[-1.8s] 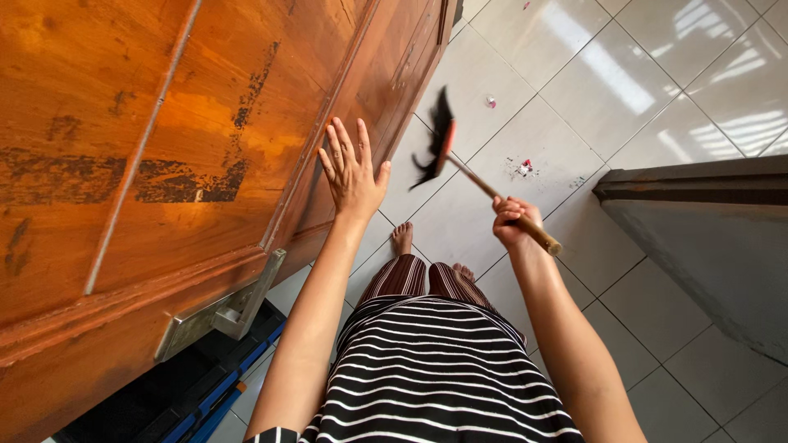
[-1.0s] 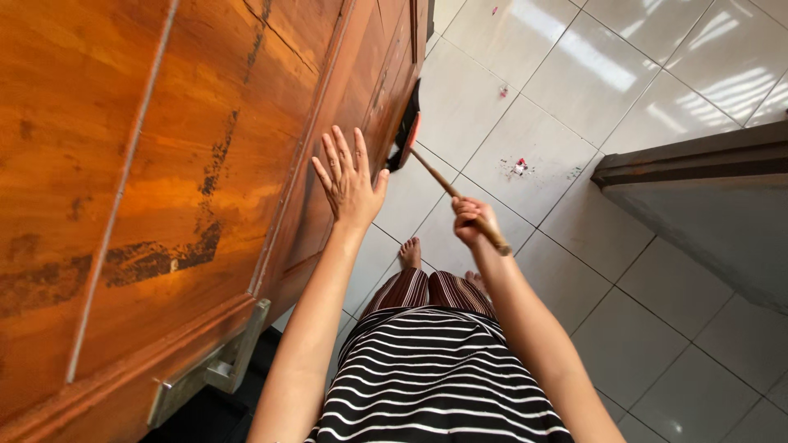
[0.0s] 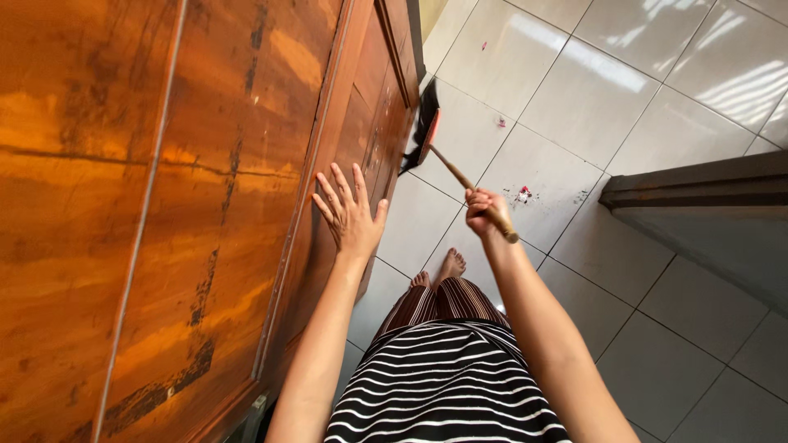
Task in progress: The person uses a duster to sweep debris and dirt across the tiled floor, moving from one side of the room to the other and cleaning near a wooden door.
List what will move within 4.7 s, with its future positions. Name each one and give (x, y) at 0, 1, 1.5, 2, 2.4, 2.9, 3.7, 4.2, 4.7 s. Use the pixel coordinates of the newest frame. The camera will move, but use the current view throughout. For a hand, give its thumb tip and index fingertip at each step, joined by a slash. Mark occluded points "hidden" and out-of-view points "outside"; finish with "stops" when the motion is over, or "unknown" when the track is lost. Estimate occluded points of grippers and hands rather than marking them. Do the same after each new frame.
broom with wooden handle and black bristles: (448, 165) (463, 178) (541, 154) (460, 197) (506, 187) (549, 180) (564, 319) (537, 355) (550, 350)
left hand: (384, 201)/(353, 164) (388, 178)/(355, 141) (394, 173)/(363, 135) (418, 156)/(399, 110) (440, 147)/(430, 96) (481, 162)/(483, 110) (537, 234)/(564, 201) (539, 331)/(571, 312) (551, 331)/(546, 327)
right hand: (476, 187)/(470, 189) (505, 203)/(497, 204) (525, 198)/(522, 201) (500, 220)/(486, 221) (518, 216)/(508, 217) (547, 211)/(539, 214) (552, 295)/(548, 300) (532, 323)/(528, 322) (520, 311)/(516, 310)

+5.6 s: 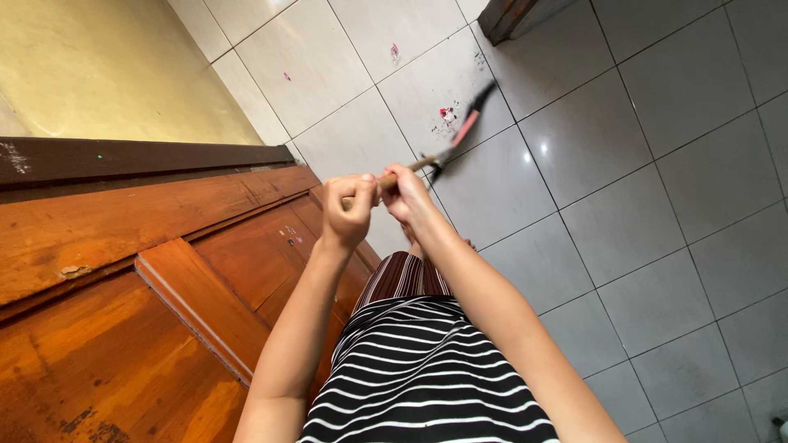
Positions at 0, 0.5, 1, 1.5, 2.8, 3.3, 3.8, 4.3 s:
broom with wooden handle and black bristles: (433, 160) (408, 133) (489, 159) (413, 120) (344, 129) (402, 134) (402, 124) (438, 153)
left hand: (368, 175)/(372, 202) (395, 231)/(370, 241) (436, 175)/(424, 194) (390, 166)/(386, 192) (327, 183)/(333, 203) (351, 194)/(352, 216) (359, 161)/(369, 182) (367, 201)/(361, 227)
right hand: (388, 166)/(390, 171) (386, 167)/(388, 175) (450, 164)/(451, 167) (386, 147)/(388, 151) (334, 156)/(339, 162) (378, 158)/(380, 164) (378, 148)/(380, 151) (397, 168)/(395, 174)

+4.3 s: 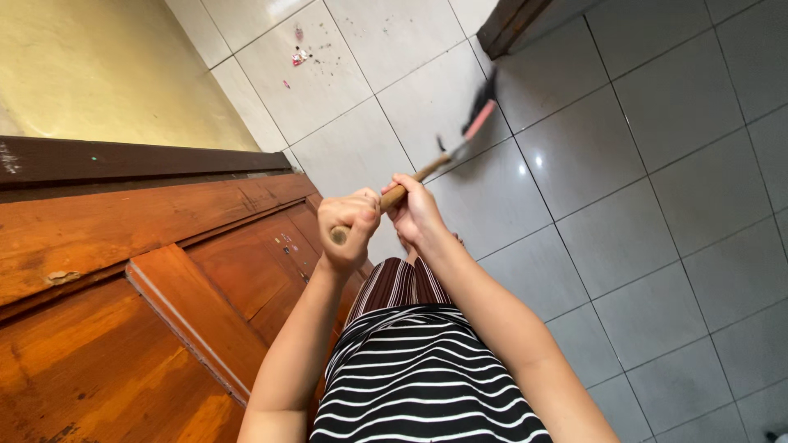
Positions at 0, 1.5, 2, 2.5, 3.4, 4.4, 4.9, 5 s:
broom with wooden handle and black bristles: (441, 161) (532, 230) (494, 165) (584, 200) (670, 83) (529, 113) (435, 130) (440, 131)
left hand: (371, 208)/(363, 235) (489, 225)/(468, 245) (472, 209)/(454, 233) (550, 200)/(521, 219) (621, 83)/(609, 113) (477, 141)/(477, 173) (442, 173)/(435, 200) (445, 176)/(436, 203)
right hand: (398, 176)/(395, 182) (485, 213)/(483, 218) (435, 174)/(435, 184) (512, 186)/(510, 191) (590, 101)/(591, 107) (470, 138)/(471, 143) (405, 149)/(409, 156) (412, 150)/(415, 157)

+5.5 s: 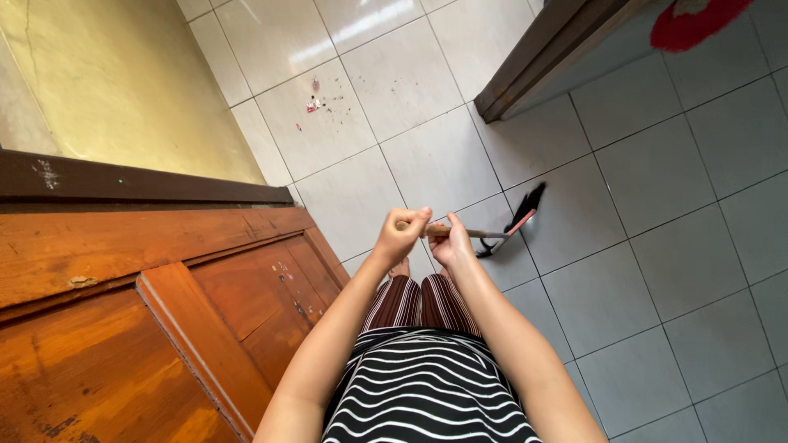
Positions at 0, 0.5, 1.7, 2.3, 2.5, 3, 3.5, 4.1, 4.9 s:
broom with wooden handle and black bristles: (480, 234) (418, 173) (440, 198) (456, 293) (474, 295) (494, 300) (467, 348) (517, 292) (489, 315)
left hand: (428, 210)/(419, 235) (377, 185)/(389, 191) (380, 305)/(357, 301) (389, 375)/(363, 378) (384, 393)/(357, 392) (404, 391)/(377, 390) (430, 387)/(401, 383) (455, 348)/(428, 341) (420, 320)/(393, 303)
right hand: (447, 215)/(441, 222) (388, 184)/(391, 187) (478, 202)/(466, 208) (493, 272)/(485, 281) (516, 286)/(505, 291) (515, 315)/(511, 322) (499, 328)/(489, 339) (545, 290)/(544, 294) (517, 333)/(510, 341)

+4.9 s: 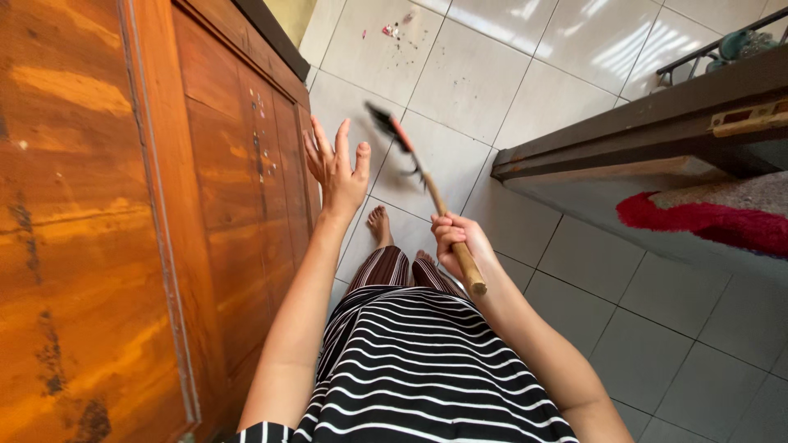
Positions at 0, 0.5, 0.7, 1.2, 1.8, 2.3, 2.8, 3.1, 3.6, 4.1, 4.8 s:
broom with wooden handle and black bristles: (430, 182) (406, 161) (400, 131) (393, 107) (403, 46) (360, 20) outside outside outside outside outside
left hand: (365, 146)/(347, 121) (331, 122)/(313, 95) (315, 124)/(300, 98) (298, 114)/(286, 91) (292, 64)/(279, 41) outside outside outside outside outside outside
right hand: (448, 210)/(438, 214) (422, 170)/(422, 175) (416, 140)/(416, 146) (397, 144)/(392, 148) (405, 84)/(401, 87) (377, 52)/(370, 57) (376, 27)/(375, 30) (353, 17)/(351, 22) (382, 3)/(379, 5) outside outside

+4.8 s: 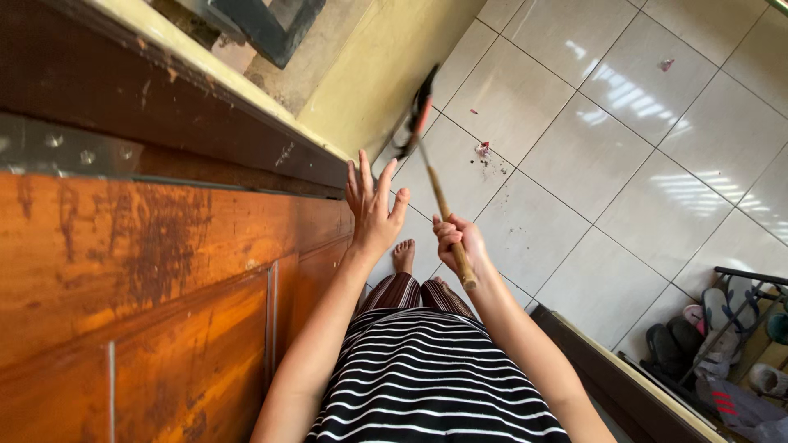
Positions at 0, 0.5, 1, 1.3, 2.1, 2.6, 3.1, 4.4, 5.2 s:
broom with wooden handle and black bristles: (432, 175) (468, 159) (429, 161) (458, 165) (426, 195) (508, 215) (483, 229) (549, 313) (605, 280)
left hand: (406, 190)/(393, 161) (408, 169)/(396, 139) (418, 162)/(409, 132) (420, 163)/(411, 133) (423, 180)/(415, 149) (443, 210)/(436, 179) (466, 236)/(461, 204) (559, 271)/(562, 237) (539, 287)/(540, 254)
right hand: (451, 214)/(440, 217) (474, 193)/(467, 194) (450, 192)/(442, 193) (472, 195)/(464, 196) (455, 221)/(443, 224) (525, 248)/(514, 247) (512, 274)/(498, 274) (573, 354)/(562, 344) (580, 319)/(573, 317)

